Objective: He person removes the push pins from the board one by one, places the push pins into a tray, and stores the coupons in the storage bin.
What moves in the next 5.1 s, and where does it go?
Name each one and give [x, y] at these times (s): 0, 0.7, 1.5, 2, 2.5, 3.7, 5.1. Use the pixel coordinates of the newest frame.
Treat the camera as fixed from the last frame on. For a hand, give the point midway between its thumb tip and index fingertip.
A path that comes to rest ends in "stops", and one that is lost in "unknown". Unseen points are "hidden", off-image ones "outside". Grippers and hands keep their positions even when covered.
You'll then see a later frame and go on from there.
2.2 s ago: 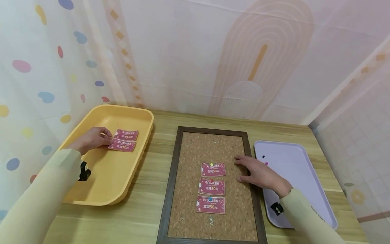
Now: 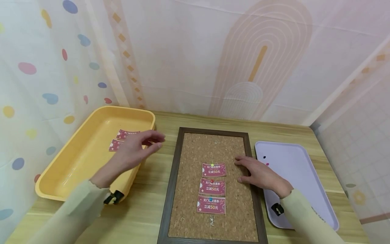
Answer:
left hand: [155, 142] [188, 162] [195, 164] stops

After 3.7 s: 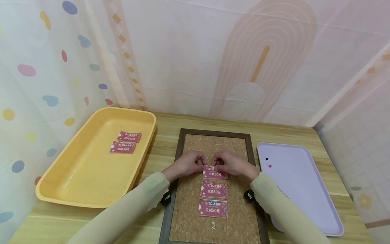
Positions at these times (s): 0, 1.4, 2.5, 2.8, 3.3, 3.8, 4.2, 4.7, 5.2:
yellow push pin: [215, 168] [215, 168] [235, 162] [249, 163] [264, 167] [269, 172] stops
right hand: [205, 167] [207, 166] [228, 161] [240, 163] [255, 167] [260, 171] [260, 172] [260, 172] [258, 167]

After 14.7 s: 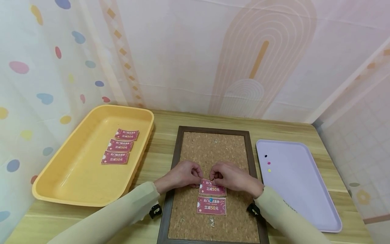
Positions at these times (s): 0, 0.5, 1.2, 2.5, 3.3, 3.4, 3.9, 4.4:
red push pin: [213, 181] [213, 181] [215, 184] [236, 171] [272, 167] [275, 167] [276, 168] [272, 168]
right hand: [203, 180] [204, 181] [206, 182] [227, 171] [263, 166] [265, 166] [267, 167] [263, 168]

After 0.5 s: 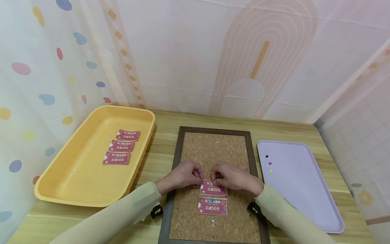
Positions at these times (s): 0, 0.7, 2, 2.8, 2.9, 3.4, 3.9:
red push pin: [214, 182] [215, 184] [237, 172] [273, 168] [276, 167] [277, 168] [273, 169]
right hand: [205, 181] [206, 182] [228, 171] [264, 166] [266, 166] [268, 168] [264, 169]

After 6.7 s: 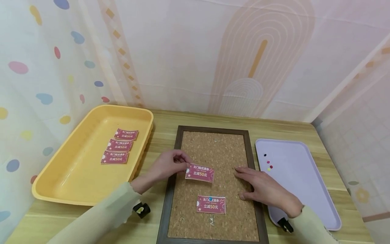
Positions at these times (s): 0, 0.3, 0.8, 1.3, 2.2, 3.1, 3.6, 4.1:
pink coupon: [200, 174] [184, 163] [146, 154] [120, 160] [112, 165] [110, 162] [110, 162] hidden
left hand: [181, 165] [164, 154] [127, 148] [103, 152] [97, 156] [94, 156] [101, 139] [135, 148]

